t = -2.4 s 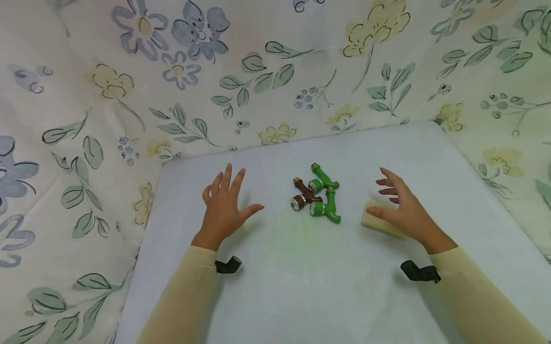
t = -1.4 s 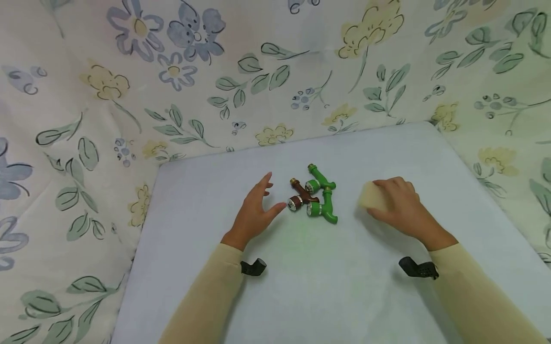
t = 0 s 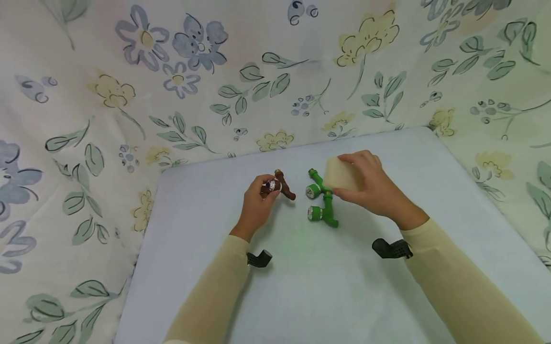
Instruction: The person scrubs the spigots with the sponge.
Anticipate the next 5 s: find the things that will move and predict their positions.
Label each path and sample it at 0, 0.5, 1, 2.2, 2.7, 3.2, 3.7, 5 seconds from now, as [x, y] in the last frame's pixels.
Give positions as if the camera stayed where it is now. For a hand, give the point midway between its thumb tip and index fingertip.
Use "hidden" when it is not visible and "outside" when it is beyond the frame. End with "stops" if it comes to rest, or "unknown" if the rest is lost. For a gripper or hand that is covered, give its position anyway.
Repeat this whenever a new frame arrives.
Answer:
pale yellow sponge: [341, 176] [323, 181] [309, 188] [321, 174] [314, 186] [311, 190] [315, 186] [309, 192]
brown spigot: [279, 186] [272, 169] [290, 176] [302, 191] [296, 185] [293, 182] [297, 186] [292, 184]
left hand: [276, 184] [265, 169] [285, 177] [295, 188] [292, 185] stops
right hand: [337, 176] [319, 181] [304, 189] [317, 174] [309, 186] [307, 191] [311, 185] [306, 192]

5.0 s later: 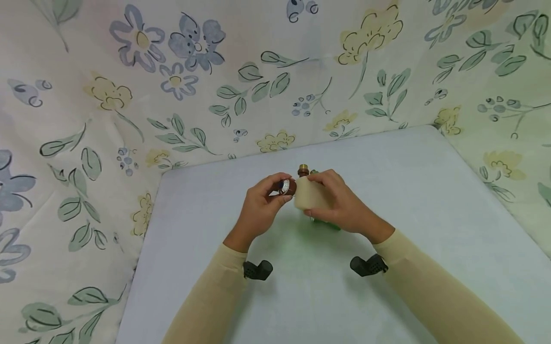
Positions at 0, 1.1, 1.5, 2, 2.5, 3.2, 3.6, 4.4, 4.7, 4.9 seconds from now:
pale yellow sponge: [310, 196] [322, 183] [322, 185] [314, 197] [325, 188] [322, 193] [323, 190] [323, 189] [320, 194] [319, 197]
brown spigot: [293, 187] [302, 196] [303, 196] [297, 189] [295, 189] [297, 185] [298, 188] stops
right hand: [307, 195] [318, 183] [318, 184] [310, 198] [320, 187] [316, 184] [317, 182] [318, 180] [314, 186] [314, 188]

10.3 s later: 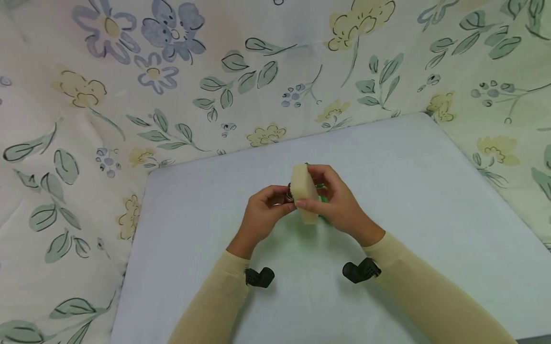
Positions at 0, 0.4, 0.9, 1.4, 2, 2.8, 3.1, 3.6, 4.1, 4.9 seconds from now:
pale yellow sponge: [305, 192] [310, 191] [318, 183] [312, 190] [305, 197] [312, 188] [316, 185] [305, 195] [302, 199] [316, 187]
right hand: [302, 186] [305, 184] [313, 175] [307, 183] [300, 192] [308, 181] [311, 177] [300, 188] [296, 193] [311, 179]

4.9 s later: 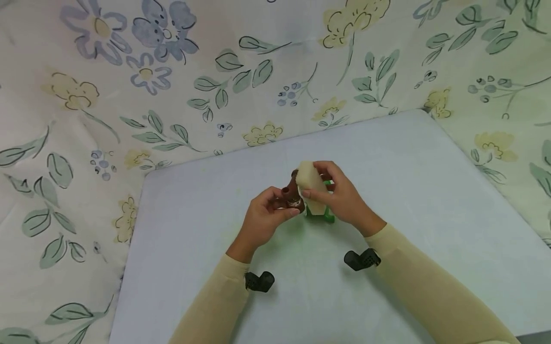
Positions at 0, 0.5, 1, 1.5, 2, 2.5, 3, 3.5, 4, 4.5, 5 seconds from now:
pale yellow sponge: [313, 186] [299, 200] [298, 199] [302, 201] [306, 201] [301, 203] [299, 204] [308, 204] [299, 207] [297, 208] [305, 199]
brown spigot: [292, 193] [282, 185] [277, 182] [281, 185] [285, 186] [281, 183] [278, 183] [289, 191] [280, 183] [278, 182] [286, 194]
left hand: [292, 208] [287, 202] [281, 193] [284, 198] [285, 197] [283, 194] [281, 197] [288, 202] [282, 193] [280, 192] [286, 199]
right hand: [307, 178] [294, 194] [294, 194] [296, 191] [298, 188] [296, 195] [292, 193] [301, 188] [293, 198] [290, 199] [298, 188]

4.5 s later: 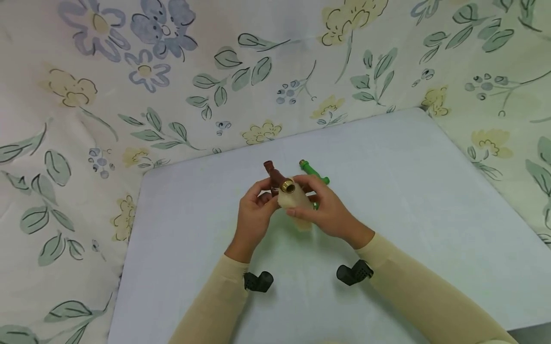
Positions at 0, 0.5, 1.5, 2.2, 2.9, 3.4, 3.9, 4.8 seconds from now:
pale yellow sponge: [296, 204] [304, 196] [291, 206] [299, 199] [294, 203] [294, 192] stops
brown spigot: [277, 180] [285, 191] [269, 178] [281, 185] [268, 186] stops
left hand: [279, 189] [285, 196] [275, 188] [282, 194] [274, 185] [268, 183] [265, 182] [269, 187]
right hand: [289, 195] [297, 185] [285, 199] [293, 188] [288, 195] [290, 186] stops

